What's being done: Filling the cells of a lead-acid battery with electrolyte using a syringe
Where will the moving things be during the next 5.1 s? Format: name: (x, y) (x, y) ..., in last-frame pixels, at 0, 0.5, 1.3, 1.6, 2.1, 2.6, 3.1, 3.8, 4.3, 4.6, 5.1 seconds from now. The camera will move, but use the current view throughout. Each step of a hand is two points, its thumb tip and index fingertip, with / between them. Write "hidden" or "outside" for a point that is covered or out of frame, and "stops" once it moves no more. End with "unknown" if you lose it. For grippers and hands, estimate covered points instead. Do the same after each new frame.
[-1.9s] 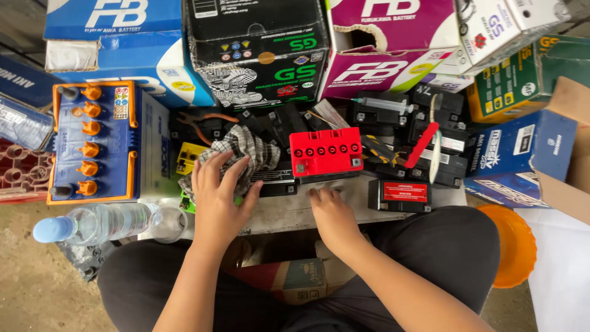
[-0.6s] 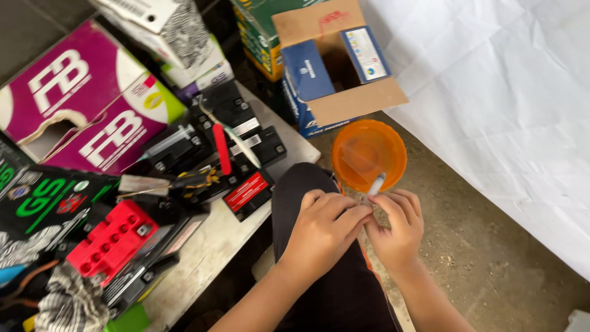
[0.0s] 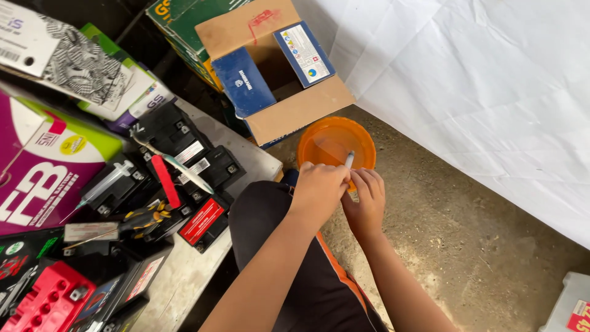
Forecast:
clear plastic syringe without needle: (348, 167) (337, 158) (336, 161) (338, 158) (338, 159) (335, 157) (335, 156) hidden hidden hidden hidden
left hand: (344, 189)/(342, 185) (339, 172)/(339, 174) (331, 173)/(334, 173) (336, 178)/(337, 174) (336, 176)/(337, 172) (332, 172)/(333, 172) (334, 174)/(335, 175) (328, 163)/(327, 167) (330, 163)/(327, 169) (330, 167)/(327, 169) (327, 172)/(326, 169)
right hand: (343, 181)/(349, 172) (335, 172)/(341, 163) (335, 171)/(335, 165) (338, 171)/(338, 165) (338, 172)/(338, 167) (338, 171)/(337, 167) (334, 170)/(336, 164) (332, 167)/(331, 166) (337, 156)/(337, 158) (334, 163)/(333, 162) (333, 163)/(333, 162)

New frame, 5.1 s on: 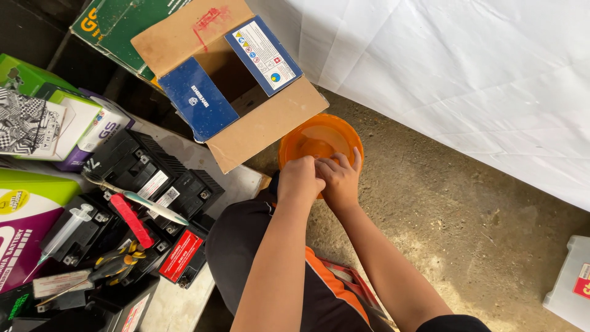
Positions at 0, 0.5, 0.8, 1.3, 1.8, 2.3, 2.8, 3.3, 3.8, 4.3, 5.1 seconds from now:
clear plastic syringe without needle: hidden hidden (330, 174) (326, 190) (315, 165) (299, 210) outside outside outside (11, 272) outside
left hand: (311, 177)/(310, 173) (323, 177)/(318, 175) (301, 165)/(297, 156) (330, 174)/(326, 173) (320, 166)/(318, 162) (294, 194)/(295, 185) outside outside outside outside outside
right hand: (316, 165)/(316, 164) (320, 168)/(318, 163) (326, 168)/(330, 165) (318, 183)/(327, 184) (301, 221)/(319, 179) (309, 260)/(306, 213) outside/(200, 326) outside outside outside outside

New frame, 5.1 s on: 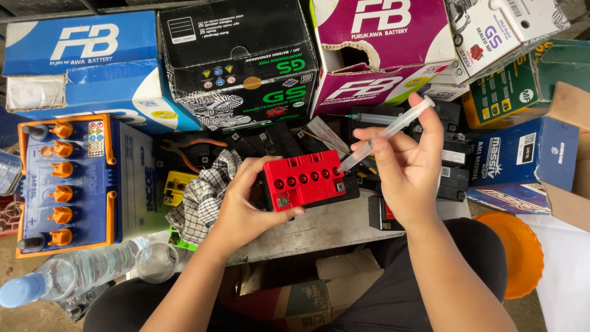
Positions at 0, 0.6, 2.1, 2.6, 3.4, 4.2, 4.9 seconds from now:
clear plastic syringe without needle: (385, 135) (373, 146) (371, 152) (371, 152) (369, 153) stops
right hand: (380, 141)/(411, 101) (364, 158)/(409, 111) (351, 171)/(399, 125) (358, 168)/(399, 130) (359, 167)/(400, 129) (358, 167)/(400, 131) (356, 167)/(394, 136)

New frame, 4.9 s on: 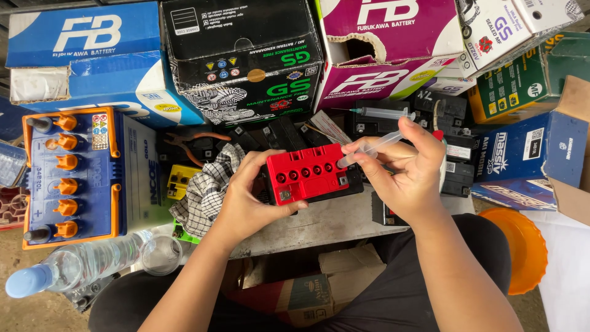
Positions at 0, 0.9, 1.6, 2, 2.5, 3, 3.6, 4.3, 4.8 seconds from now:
clear plastic syringe without needle: (372, 148) (371, 149) (370, 149) (369, 150) (369, 150) (370, 150) (366, 151) (364, 152) (360, 148)
right hand: (362, 160)/(401, 128) (347, 164)/(392, 128) (359, 160)/(393, 130) (360, 161)/(394, 131) (359, 161)/(395, 132) (359, 161)/(394, 131) (358, 161)/(387, 134) (356, 160)/(383, 133) (405, 131)/(367, 91)

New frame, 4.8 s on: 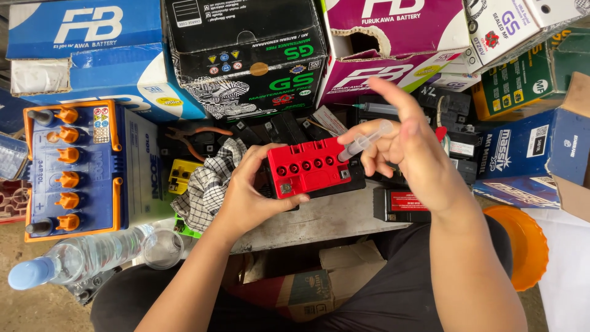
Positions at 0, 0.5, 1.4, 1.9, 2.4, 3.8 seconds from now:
right hand: (409, 124)/(371, 84) (384, 120)/(347, 101) (386, 121)/(351, 99) (388, 122)/(351, 101) (389, 124)/(351, 101) (389, 129)/(352, 104)

